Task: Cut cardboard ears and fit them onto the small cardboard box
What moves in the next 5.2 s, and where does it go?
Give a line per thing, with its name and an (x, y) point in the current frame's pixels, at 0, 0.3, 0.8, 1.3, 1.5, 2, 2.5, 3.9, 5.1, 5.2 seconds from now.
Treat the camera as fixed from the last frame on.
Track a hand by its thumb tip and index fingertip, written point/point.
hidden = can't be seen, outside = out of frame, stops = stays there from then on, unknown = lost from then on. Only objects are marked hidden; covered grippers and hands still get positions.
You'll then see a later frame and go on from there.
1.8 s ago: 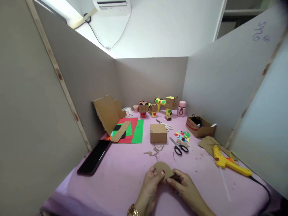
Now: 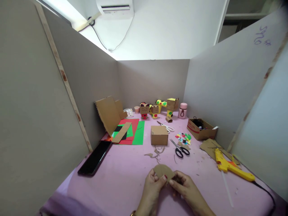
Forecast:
left hand: (168, 175)/(165, 168) (169, 177)/(165, 169) (169, 177)/(165, 169) (162, 183)/(163, 180) (162, 183)/(163, 181) (161, 183)/(161, 182) (161, 179)/(163, 180) (160, 181)/(162, 179) (161, 184)/(162, 180) (161, 184)/(162, 180)
right hand: (168, 181)/(169, 183) (169, 179)/(169, 183) (169, 180)/(169, 182) (170, 180)/(167, 176) (168, 178)/(165, 176) (165, 174)/(163, 179) (165, 174)/(163, 181) (170, 181)/(166, 178) stops

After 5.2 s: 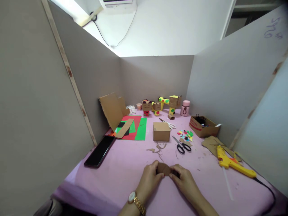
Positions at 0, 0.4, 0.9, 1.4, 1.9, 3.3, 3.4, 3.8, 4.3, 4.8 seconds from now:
rounded brown cardboard ear cutout: (164, 169) (164, 169) (164, 169) (164, 169) (163, 170) (170, 170) (170, 169) (169, 170) (165, 166) (161, 163)
left hand: (162, 176)/(163, 173) (162, 176)/(163, 173) (164, 176)/(166, 173) (165, 174)/(165, 174) (167, 173)/(167, 169) (165, 168)/(164, 173) (165, 168)/(164, 172) (166, 170)/(168, 174) (168, 173)/(168, 170) (165, 164)/(165, 163)
right hand: (172, 175)/(167, 173) (170, 173)/(166, 172) (169, 171)/(166, 175) (169, 171)/(165, 172) (168, 170)/(164, 172) (169, 171)/(164, 172) (169, 172)/(164, 171) (169, 172)/(166, 174) (168, 172)/(168, 177) (178, 146)/(179, 143)

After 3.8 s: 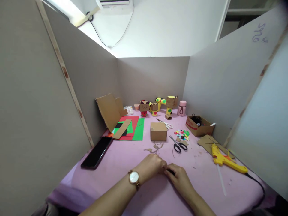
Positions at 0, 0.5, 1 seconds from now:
rounded brown cardboard ear cutout: (166, 169) (161, 166) (158, 163)
left hand: (163, 170)/(165, 174) (164, 172)/(164, 170) (161, 164)/(162, 163)
right hand: (165, 171)/(162, 174) (165, 171)/(165, 176) (175, 146)/(175, 143)

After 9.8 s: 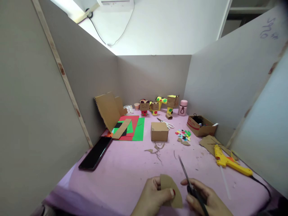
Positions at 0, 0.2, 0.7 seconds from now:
black-handled scissors: (190, 186) (184, 179) (184, 181)
left hand: (178, 193)/(176, 192) (175, 197)/(177, 195) (178, 200)/(177, 190)
right hand: (183, 197)/(179, 187) (176, 190)/(174, 177) (175, 191)/(174, 176)

